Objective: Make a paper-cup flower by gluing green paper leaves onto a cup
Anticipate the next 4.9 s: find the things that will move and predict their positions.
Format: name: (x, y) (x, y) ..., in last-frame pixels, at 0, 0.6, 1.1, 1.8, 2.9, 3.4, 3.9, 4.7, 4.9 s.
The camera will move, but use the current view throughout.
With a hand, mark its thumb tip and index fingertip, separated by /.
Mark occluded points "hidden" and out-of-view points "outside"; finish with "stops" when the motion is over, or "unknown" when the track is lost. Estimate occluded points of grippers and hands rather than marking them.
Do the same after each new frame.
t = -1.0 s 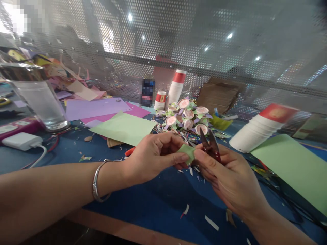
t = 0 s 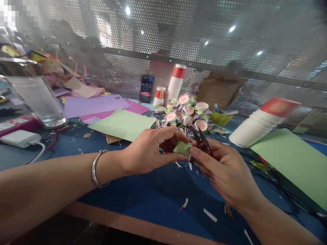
small green paper piece: (183, 148) (181, 147) (181, 150) (170, 135) (180, 149) (180, 145) (182, 145) (173, 160) (166, 172)
small dark red scissors: (202, 144) (201, 144) (200, 144) (180, 169) (173, 169) stops
left hand: (187, 159)/(188, 144) (189, 157)/(185, 140) (191, 162)/(187, 146) (172, 134)/(170, 128) (183, 149)/(177, 143) (184, 145)/(180, 140) (187, 148)/(182, 143) (171, 160)/(168, 163) (164, 173)/(163, 174)
right hand: (190, 147)/(188, 150) (189, 147)/(187, 148) (186, 149)/(186, 152) (172, 173)/(176, 169) (184, 156)/(181, 145) (184, 153)/(183, 140) (184, 150)/(184, 140) (177, 161)/(176, 163) (172, 174)/(171, 178)

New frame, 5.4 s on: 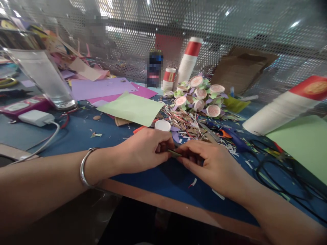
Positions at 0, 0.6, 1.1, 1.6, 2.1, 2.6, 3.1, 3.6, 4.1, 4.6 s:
small green paper piece: (174, 152) (177, 151) (189, 135) (187, 136) (188, 136) (187, 138) (188, 136) (188, 135) (185, 131) (187, 135)
left hand: (167, 156)/(172, 154) (171, 153)/(172, 154) (192, 136)/(186, 135) (190, 137)/(184, 137) (189, 138)/(184, 138) (186, 136)/(185, 136) (193, 140)/(185, 137) (194, 137)/(187, 134) (186, 129)/(180, 130) (187, 135)/(181, 134)
right hand: (182, 158)/(177, 159) (179, 154)/(177, 158) (190, 141)/(189, 131) (188, 143)/(186, 133) (190, 137)/(188, 137) (189, 137)/(190, 140) (189, 136)/(190, 139) (187, 135)/(192, 139) (193, 139)/(189, 135) (193, 137)/(192, 138)

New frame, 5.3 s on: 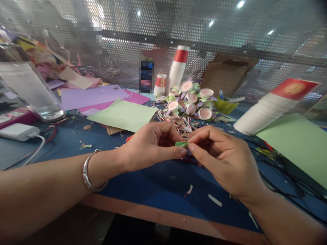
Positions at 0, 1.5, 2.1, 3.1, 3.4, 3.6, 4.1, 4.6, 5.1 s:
small green paper piece: (181, 144) (181, 141) (175, 128) (179, 126) (180, 125) (178, 125) (182, 130) (188, 140) (187, 144)
small dark red scissors: (188, 160) (188, 160) (184, 157) (189, 149) (197, 142) (198, 138) (197, 136) (200, 132) (199, 133)
left hand: (192, 152)/(180, 147) (193, 145)/(182, 147) (179, 132)/(172, 138) (186, 131)/(177, 136) (185, 130)/(178, 135) (185, 130)/(178, 136) (184, 135)/(179, 140) (181, 141)/(186, 143) (182, 145)/(185, 146)
right hand: (188, 144)/(189, 147) (186, 141)/(187, 146) (183, 154)/(184, 156) (186, 137)/(182, 144) (192, 128)/(190, 141) (196, 127)/(189, 131) (200, 129)/(191, 133) (191, 134)/(193, 145) (189, 138)/(191, 148)

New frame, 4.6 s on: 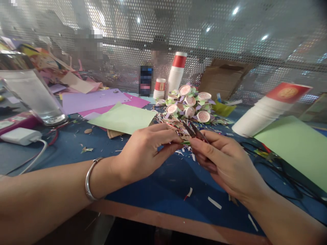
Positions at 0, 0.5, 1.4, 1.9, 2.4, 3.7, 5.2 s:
small green paper piece: (186, 144) (186, 147) (182, 153) (183, 152) (181, 140) (181, 143) (176, 139)
small dark red scissors: (198, 135) (197, 137) (199, 147) (197, 143) (191, 141) (190, 135) (185, 138)
left hand: (180, 144)/(185, 146) (181, 149)/(184, 149) (184, 158)/(180, 159) (189, 152)/(180, 156) (183, 138)/(178, 144) (183, 140)/(179, 147) (180, 138)/(169, 139)
right hand: (189, 138)/(192, 148) (187, 141)/(190, 151) (186, 149)/(192, 156) (184, 145)/(189, 154) (191, 138)/(188, 150) (188, 142)/(187, 148) (184, 141)/(185, 151)

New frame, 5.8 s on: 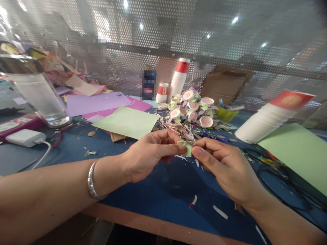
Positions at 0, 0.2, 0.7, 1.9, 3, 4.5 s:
right hand: (191, 147)/(192, 159) (191, 148)/(192, 160) (193, 147)/(195, 164) (194, 145)/(192, 155) (193, 146)/(195, 161) (197, 142)/(197, 157)

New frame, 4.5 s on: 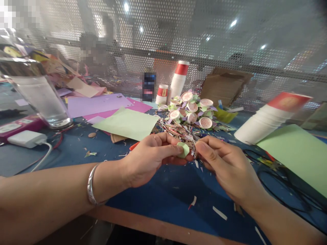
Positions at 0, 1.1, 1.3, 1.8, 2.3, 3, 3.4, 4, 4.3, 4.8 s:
small green paper piece: (183, 150) (181, 158) (184, 155) (183, 148) (184, 147) (175, 136) (180, 140) (181, 143) stops
small dark red scissors: (195, 150) (195, 149) (201, 149) (202, 146) (202, 146) (187, 147) (188, 148) (189, 151) stops
left hand: (191, 147)/(178, 148) (183, 165)/(180, 158) (188, 161)/(181, 152) (188, 152)/(181, 155) (187, 150)/(180, 154) (177, 138)/(170, 144) (181, 142)/(173, 147) (185, 143)/(173, 149) stops
right hand: (196, 143)/(196, 158) (184, 153)/(186, 159) (188, 151)/(191, 158) (189, 146)/(190, 154) (189, 147)/(190, 153) (190, 146)/(188, 157) (188, 148)/(186, 159) (188, 149)/(190, 164) (187, 150)/(191, 165) (187, 150)/(194, 168)

